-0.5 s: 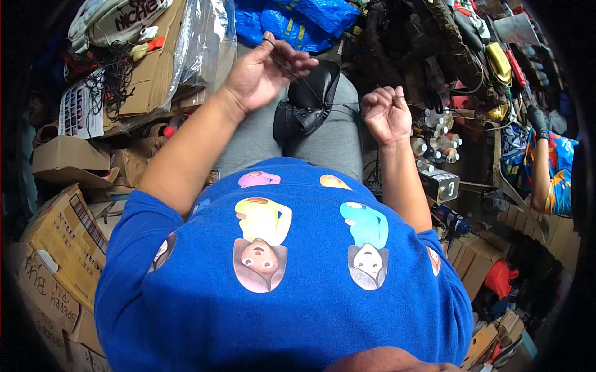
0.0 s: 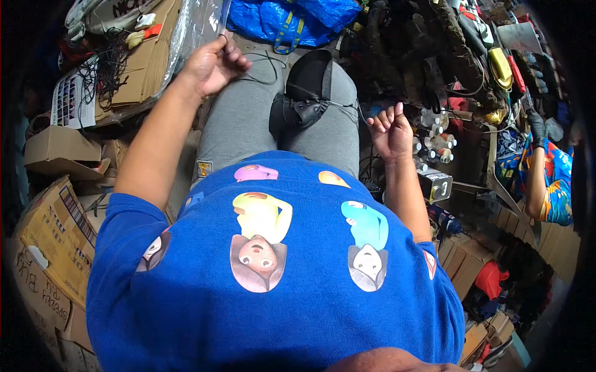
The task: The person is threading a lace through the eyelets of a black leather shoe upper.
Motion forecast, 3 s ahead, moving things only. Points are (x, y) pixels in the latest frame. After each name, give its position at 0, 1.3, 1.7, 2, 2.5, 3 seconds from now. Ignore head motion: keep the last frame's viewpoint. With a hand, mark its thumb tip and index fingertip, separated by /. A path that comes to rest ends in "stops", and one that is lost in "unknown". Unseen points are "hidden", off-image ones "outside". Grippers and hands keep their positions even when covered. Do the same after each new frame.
black leather shoe upper: (304, 91) (313, 97) (321, 87) (318, 93) (312, 107) (304, 104)
thin black shoelace: (323, 101) (331, 113) (334, 112) (331, 113) (328, 107) (331, 107)
left hand: (225, 32)/(229, 47) (253, 55)/(255, 58) (312, 137)/(309, 115) (314, 134)/(308, 114) (334, 99)/(339, 78) (328, 93)/(336, 78)
right hand: (403, 104)/(393, 118) (346, 90)/(349, 80) (336, 89)/(346, 87) (334, 89)/(343, 86) (330, 120)/(339, 121) (357, 126)/(356, 119)

